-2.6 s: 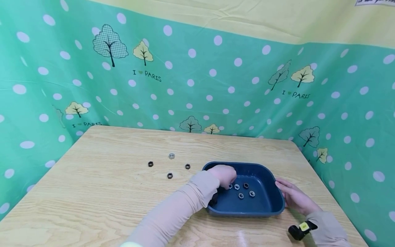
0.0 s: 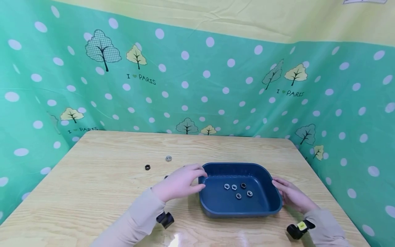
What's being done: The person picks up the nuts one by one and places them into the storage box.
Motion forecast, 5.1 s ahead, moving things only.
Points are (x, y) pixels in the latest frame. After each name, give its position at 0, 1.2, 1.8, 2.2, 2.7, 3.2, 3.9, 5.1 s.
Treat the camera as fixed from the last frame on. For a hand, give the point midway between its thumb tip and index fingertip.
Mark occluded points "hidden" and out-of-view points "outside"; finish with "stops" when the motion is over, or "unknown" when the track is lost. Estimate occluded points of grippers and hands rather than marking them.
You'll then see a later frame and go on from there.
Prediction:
left hand: (204, 182) (161, 186) (146, 180) (142, 172) (142, 166) (143, 166) (142, 172) (144, 170)

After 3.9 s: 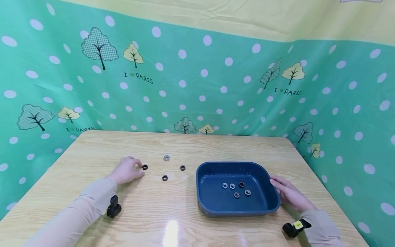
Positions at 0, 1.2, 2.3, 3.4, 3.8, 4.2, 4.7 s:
left hand: (139, 172) (142, 170) (141, 170) (140, 169) (139, 167) (139, 166) (140, 163)

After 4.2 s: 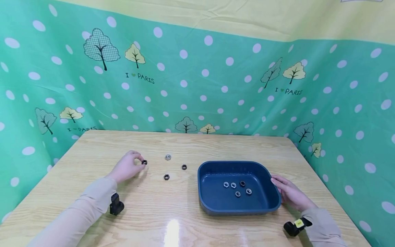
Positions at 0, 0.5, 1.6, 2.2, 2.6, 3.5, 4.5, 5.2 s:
black hex nut: (144, 162) (145, 160) (148, 159) (150, 160) (151, 161) (153, 160) (162, 156) (181, 153)
left hand: (141, 165) (142, 162) (144, 161) (146, 162) (147, 164) (148, 163) (158, 159) (178, 156)

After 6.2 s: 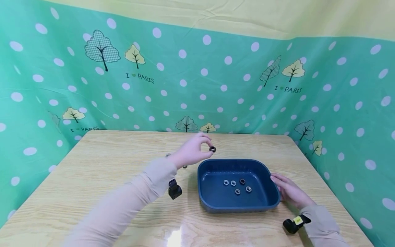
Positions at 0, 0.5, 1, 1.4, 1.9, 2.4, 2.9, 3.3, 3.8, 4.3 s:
black hex nut: (212, 149) (222, 151) (229, 150) (233, 149) (236, 155) (247, 163) (256, 182) (255, 187) (254, 190) (252, 191)
left hand: (210, 152) (220, 154) (228, 153) (232, 153) (235, 158) (247, 167) (255, 184) (254, 189) (251, 192) (250, 195)

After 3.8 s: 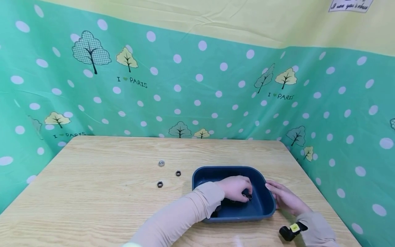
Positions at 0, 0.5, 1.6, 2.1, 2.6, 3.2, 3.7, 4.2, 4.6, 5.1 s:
black hex nut: (250, 197) (248, 199) (249, 206) stops
left hand: (247, 200) (246, 202) (248, 209) (249, 208) (251, 201) (246, 194) (232, 196) (214, 191) (202, 187) (189, 187)

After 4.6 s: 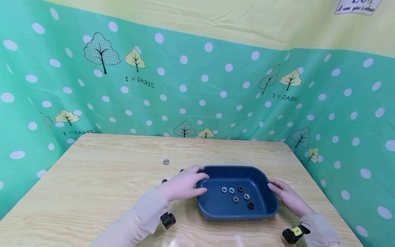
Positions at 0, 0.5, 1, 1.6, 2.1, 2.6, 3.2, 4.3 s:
left hand: (206, 185) (193, 185) (180, 185) (165, 184) (161, 181) (160, 179) (161, 183) (162, 184)

